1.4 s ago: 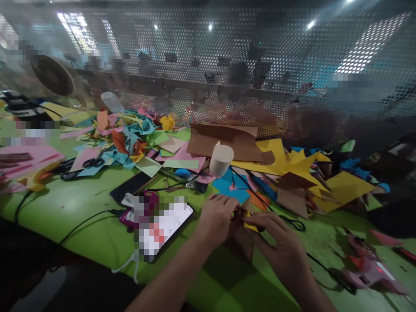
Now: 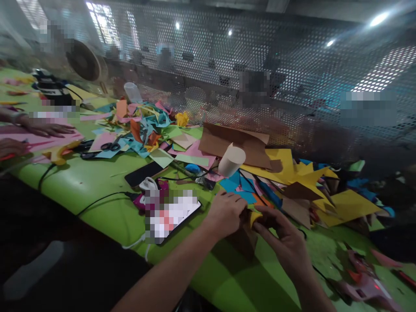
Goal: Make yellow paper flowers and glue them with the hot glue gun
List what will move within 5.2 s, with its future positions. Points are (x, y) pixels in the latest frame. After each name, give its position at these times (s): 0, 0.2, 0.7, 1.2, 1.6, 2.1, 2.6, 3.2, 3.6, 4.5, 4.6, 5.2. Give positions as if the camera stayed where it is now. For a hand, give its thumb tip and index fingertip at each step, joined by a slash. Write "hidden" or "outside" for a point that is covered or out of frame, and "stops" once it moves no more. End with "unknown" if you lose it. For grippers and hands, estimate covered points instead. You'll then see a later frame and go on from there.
yellow paper flower: (254, 218) (251, 214) (256, 212) (265, 207) (266, 203) (267, 203) (258, 208) (249, 204) (248, 203) (252, 205) (253, 206) (255, 208)
left hand: (240, 212)/(243, 211) (240, 208)/(241, 207) (245, 210)/(246, 209) (258, 221)/(266, 199) (258, 217)/(262, 199) (255, 217)/(260, 204) (262, 219)/(262, 207) (252, 205)/(251, 203) (250, 202)/(250, 201) (254, 208)/(252, 204) (255, 210)/(253, 205) (258, 214)/(256, 208)

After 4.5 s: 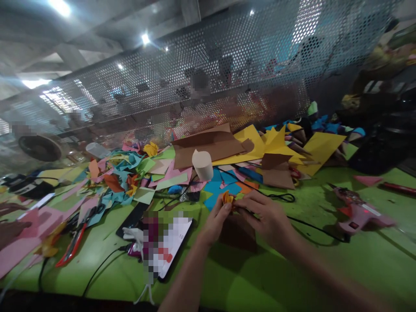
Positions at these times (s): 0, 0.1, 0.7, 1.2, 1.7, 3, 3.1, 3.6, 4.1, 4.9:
yellow paper flower: (228, 199) (229, 200) (230, 201) (231, 201) (231, 202) (228, 204) (228, 204) (229, 207) (230, 208) (234, 213)
left hand: (230, 202)/(233, 196) (231, 203)/(234, 197) (234, 205)/(236, 198) (233, 205)/(236, 198) (234, 205)/(237, 198) (233, 209)/(231, 195) (233, 209)/(231, 194) (235, 212)/(231, 194) (236, 213)/(231, 194) (240, 219)/(234, 197)

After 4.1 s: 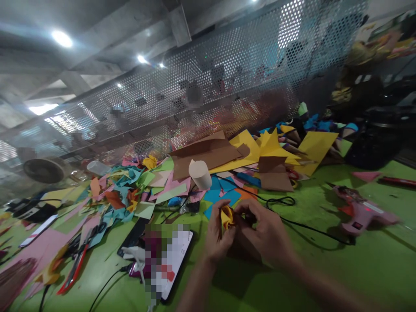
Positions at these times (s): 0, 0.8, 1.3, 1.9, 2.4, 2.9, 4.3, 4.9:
yellow paper flower: (228, 218) (232, 223) (226, 216) (223, 214) (220, 213) (223, 216) (238, 226) (245, 229)
left hand: (234, 223)/(228, 203) (239, 228)/(232, 205) (231, 222)/(227, 203) (223, 216)/(226, 202) (228, 219)/(227, 205) (231, 223)/(228, 205) (241, 236)/(236, 205) (248, 241)/(240, 202)
right hand: (240, 217)/(236, 217) (239, 216)/(233, 208) (236, 213)/(235, 210) (238, 216)/(237, 218) (240, 219)/(232, 221) (237, 218)/(231, 217) (241, 215)/(236, 213) (241, 217)/(240, 220)

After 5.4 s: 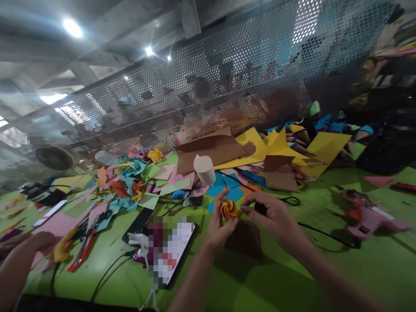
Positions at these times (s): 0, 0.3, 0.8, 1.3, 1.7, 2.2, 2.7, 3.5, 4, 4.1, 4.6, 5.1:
yellow paper flower: (229, 210) (234, 213) (235, 212) (233, 212) (233, 214) (233, 220) (237, 225) (242, 229) (245, 208) stops
left hand: (237, 218)/(227, 193) (242, 219)/(234, 196) (236, 215)/(237, 200) (239, 216)/(235, 200) (224, 208)/(237, 202) (228, 210)/(234, 207) (231, 213)/(236, 207) (236, 213)/(241, 213) unknown
right hand: (244, 206)/(243, 208) (243, 209)/(243, 212) (245, 207)/(239, 206) (245, 212)/(232, 205) (244, 214)/(230, 205) (243, 211)/(241, 211) (241, 210)/(238, 213) (242, 213)/(239, 214) (189, 271)/(183, 270) (186, 271)/(180, 275) (187, 264)/(185, 263) (189, 246)/(187, 241)

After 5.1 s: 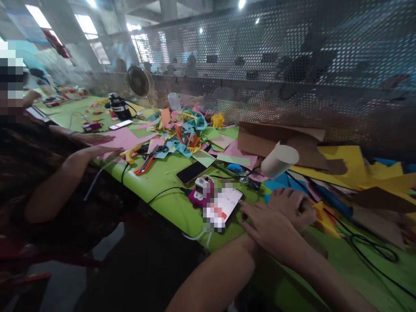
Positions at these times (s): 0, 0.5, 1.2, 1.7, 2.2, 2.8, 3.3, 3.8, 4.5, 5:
yellow paper flower: (324, 219) (319, 214) (320, 224) (327, 231) (325, 233) (332, 237) (330, 238) (323, 235) (307, 227) (314, 228)
left hand: (308, 209)/(311, 205) (307, 206)/(315, 202) (312, 212)/(314, 206) (323, 216)/(321, 212) (323, 218)/(326, 221) (328, 220)/(327, 223) (329, 222)/(329, 223) (315, 220)/(318, 214) (300, 212)/(303, 211) (305, 214)/(314, 209)
right hand: (244, 217)/(240, 212) (382, 228)/(376, 223) (342, 216)/(332, 217) (336, 215)/(326, 218) (329, 218)/(321, 219) (337, 218)/(324, 216) (328, 217)/(319, 216) (325, 216)/(319, 216) (317, 212)/(307, 212) (318, 212)/(310, 208)

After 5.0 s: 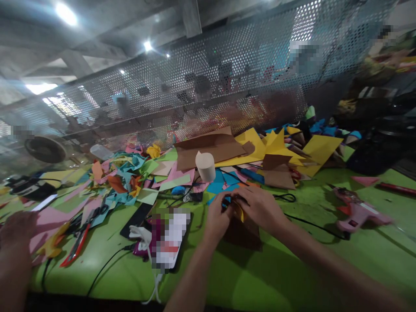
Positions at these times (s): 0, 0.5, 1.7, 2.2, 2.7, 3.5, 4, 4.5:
yellow paper flower: (240, 212) (245, 210) (248, 213) (248, 216) (243, 210) (241, 212) (240, 214) (237, 212)
pink hot glue gun: (359, 213) (359, 213) (359, 213) (359, 213) (359, 213) (355, 211) (356, 211) (346, 205)
left hand: (232, 204)/(235, 197) (231, 208)/(242, 195) (233, 198)/(242, 200) (236, 199)/(242, 199) (238, 202)/(241, 204) (235, 206)/(236, 206) (232, 209)/(232, 208) (230, 206)/(232, 206)
right hand: (237, 198)/(233, 197) (244, 200)/(237, 199) (241, 212)/(232, 197) (241, 216)/(232, 197) (245, 217)/(240, 190) (369, 212)/(381, 222) (352, 210)/(366, 208) (337, 208)/(336, 214)

